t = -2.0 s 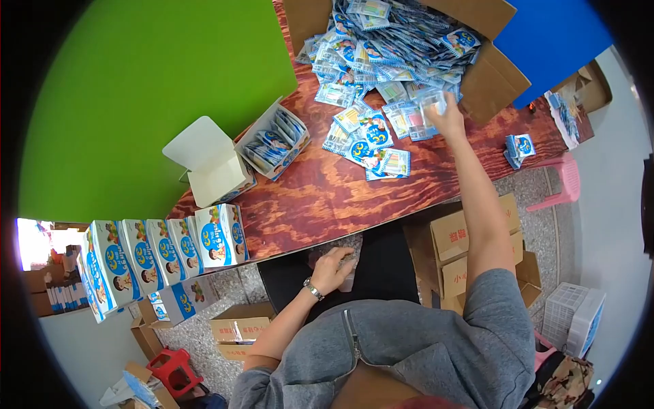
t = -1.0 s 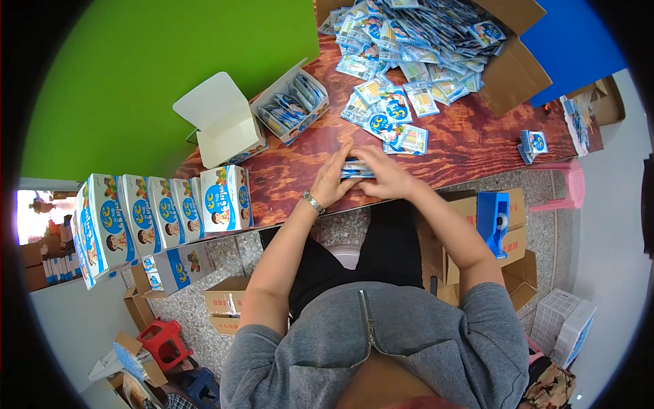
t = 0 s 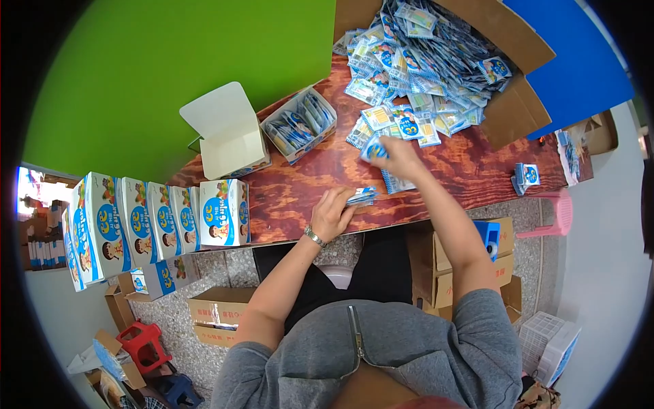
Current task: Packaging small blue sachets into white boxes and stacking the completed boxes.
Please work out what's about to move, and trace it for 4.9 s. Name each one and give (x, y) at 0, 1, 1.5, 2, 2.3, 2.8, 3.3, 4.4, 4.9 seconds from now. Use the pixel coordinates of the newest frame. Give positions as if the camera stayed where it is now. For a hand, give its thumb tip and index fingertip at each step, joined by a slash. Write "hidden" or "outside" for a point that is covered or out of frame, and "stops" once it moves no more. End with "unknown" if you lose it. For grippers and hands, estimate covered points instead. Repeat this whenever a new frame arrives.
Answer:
stack of blue sachets: (361, 196) (362, 195) (361, 198) (357, 201) (347, 194) (353, 198) stops
right hand: (372, 163)/(379, 143) (394, 129)/(385, 101) (420, 122)/(433, 128) (369, 164)/(372, 117) (348, 188)/(340, 155) (365, 168)/(359, 165) (384, 152)/(370, 137) (377, 134)/(383, 117) (374, 162)/(374, 131)

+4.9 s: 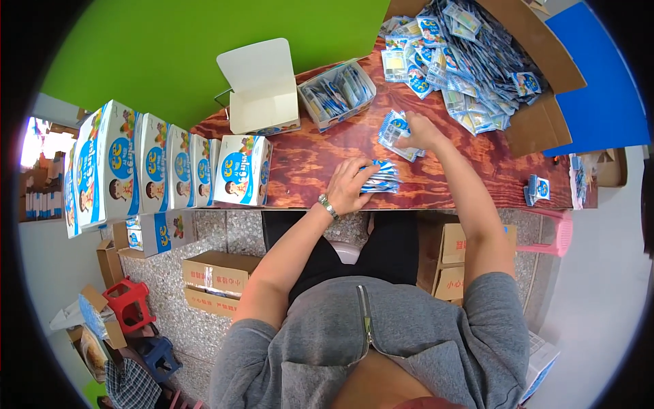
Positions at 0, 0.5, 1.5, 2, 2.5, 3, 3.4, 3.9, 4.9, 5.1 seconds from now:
white and blue box filled with sachets: (336, 94) (336, 94) (336, 94) (337, 93) (356, 125) (358, 119) (358, 124) (358, 121) (368, 162) (368, 163)
stack of blue sachets: (380, 177) (374, 167) (375, 163) (368, 160) (355, 97) (358, 111) (362, 121) (363, 116) (368, 164) (368, 165)
left hand: (368, 190)/(377, 167) (373, 188)/(380, 165) (375, 187)/(367, 129) (334, 125)/(334, 116) (355, 163)/(358, 158) (346, 156)/(348, 145) (355, 136)/(357, 112) (376, 143)/(373, 106) (368, 206)/(398, 165) (365, 203)/(393, 170)
right hand: (399, 146)/(403, 117) (371, 154)/(365, 124) (374, 177)/(371, 136) (378, 180)/(373, 140) (354, 123)/(366, 89) (350, 125)/(353, 104) (366, 145)/(366, 110) (375, 140)/(378, 109) (429, 120)/(406, 131) (372, 117)/(349, 121)

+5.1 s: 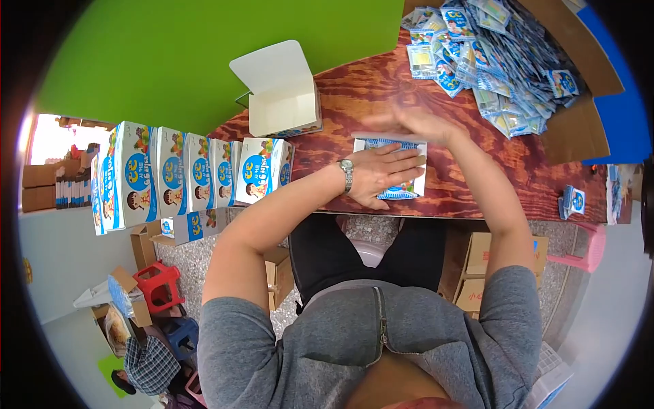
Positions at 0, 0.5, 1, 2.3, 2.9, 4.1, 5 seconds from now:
left hand: (387, 208)/(418, 175) (376, 193)/(377, 163) (368, 194)/(386, 149) (374, 186)/(387, 160) (375, 191)/(386, 162) (370, 179)/(380, 168) (388, 183)/(395, 171)
right hand: (393, 119)/(372, 122) (395, 170)/(374, 150) (387, 202)/(376, 165) (400, 190)/(386, 169) (399, 192)/(386, 174) (519, 288)/(516, 286) (457, 249)/(455, 247)

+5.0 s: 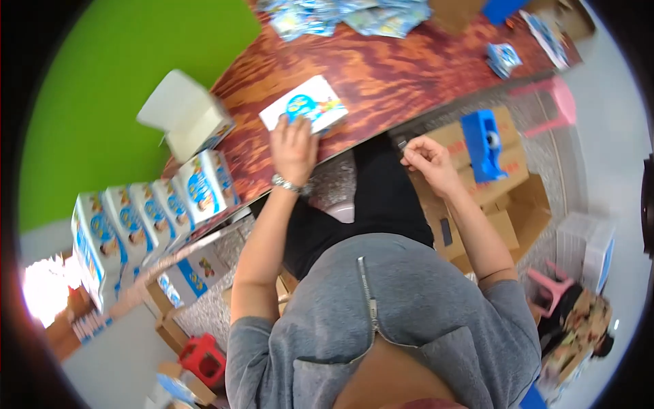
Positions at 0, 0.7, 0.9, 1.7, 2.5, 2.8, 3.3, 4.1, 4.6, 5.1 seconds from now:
white and blue box filled with sachets: (305, 110) (304, 113) (304, 111) (279, 124) (182, 197) stops
empty white box with open lid: (197, 128) (197, 128) (197, 128) (197, 128) (239, 102) (259, 106) (253, 115) (255, 118) (249, 118) (246, 116)
blue tape dispenser: (483, 145) (483, 145) (483, 145) (483, 145) (483, 145) (483, 145) (489, 129) (460, 58) stops
left hand: (311, 134)/(308, 120) (313, 139)/(315, 121) (311, 140)/(319, 123) (309, 141)/(303, 128) (278, 153)/(262, 130) (271, 130)/(269, 110) (260, 141)/(266, 119) (261, 147)/(266, 126) (266, 147)/(268, 126) (257, 147)/(261, 125)
right hand: (408, 152)/(407, 153) (327, 134)/(328, 136) (327, 133)/(327, 136) (324, 103)/(320, 92) (269, 109)/(266, 109) (423, 100)/(422, 68) (483, 131)/(492, 96) (451, 51)/(464, 29) (345, 18)/(329, 4) (342, 87)/(324, 78)

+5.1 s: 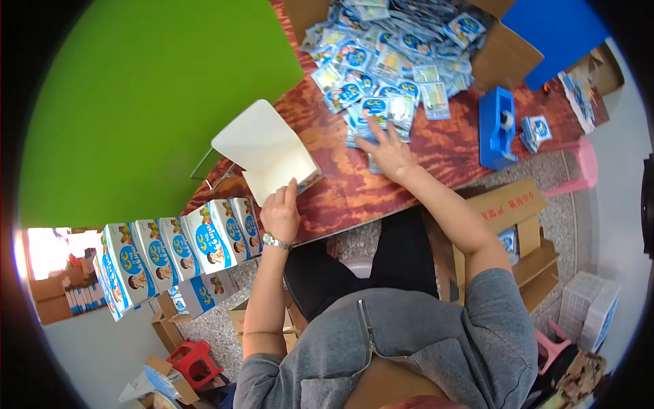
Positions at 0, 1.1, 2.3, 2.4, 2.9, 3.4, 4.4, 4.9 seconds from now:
small bundle of blue sachets: (535, 132) (535, 132) (536, 221) (525, 239) (496, 252) stops
stack of blue sachets: (376, 162) (376, 162) (345, 182) (351, 182) (361, 188) (350, 197) (370, 186) (374, 189)
left hand: (287, 200)/(293, 181) (359, 133)/(351, 123) (345, 182)/(341, 178) (348, 184)/(342, 180) (359, 195)/(353, 171) (353, 198)/(349, 184) (362, 201)/(357, 179) (363, 200)/(358, 185)
right hand: (376, 151)/(359, 139) (418, 127)/(416, 115) (532, 227)/(547, 226) (527, 241)/(539, 237) (378, 197)/(361, 175) (415, 165)/(402, 143) (382, 130)/(391, 109) (420, 106)/(428, 84)

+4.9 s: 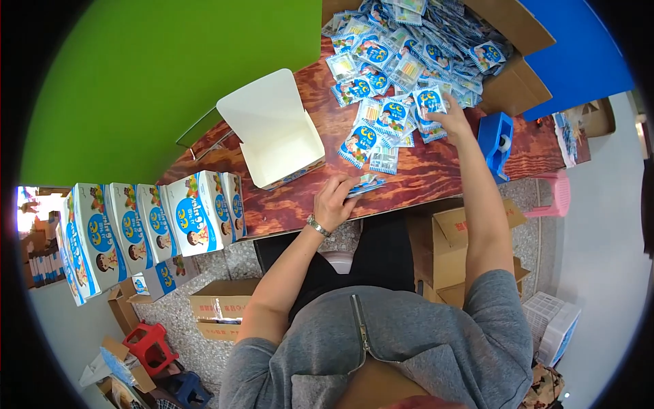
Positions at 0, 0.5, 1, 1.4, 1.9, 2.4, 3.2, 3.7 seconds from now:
stack of blue sachets: (366, 185) (366, 184) (367, 184) (368, 183) (361, 202) (346, 198) (347, 192) (354, 193)
left hand: (358, 194)/(357, 179) (358, 195)/(357, 178) (359, 195)/(357, 178) (357, 196)/(359, 178) (345, 213)/(351, 200) (336, 212)/(337, 202) (337, 211)/(344, 191) (343, 211)/(348, 172)
right hand: (425, 114)/(436, 94) (415, 124)/(393, 106) (422, 122)/(412, 118) (413, 136)/(404, 129) (374, 154)/(354, 141) (363, 184)/(350, 166) (360, 189)/(355, 167) (390, 155)/(392, 141)

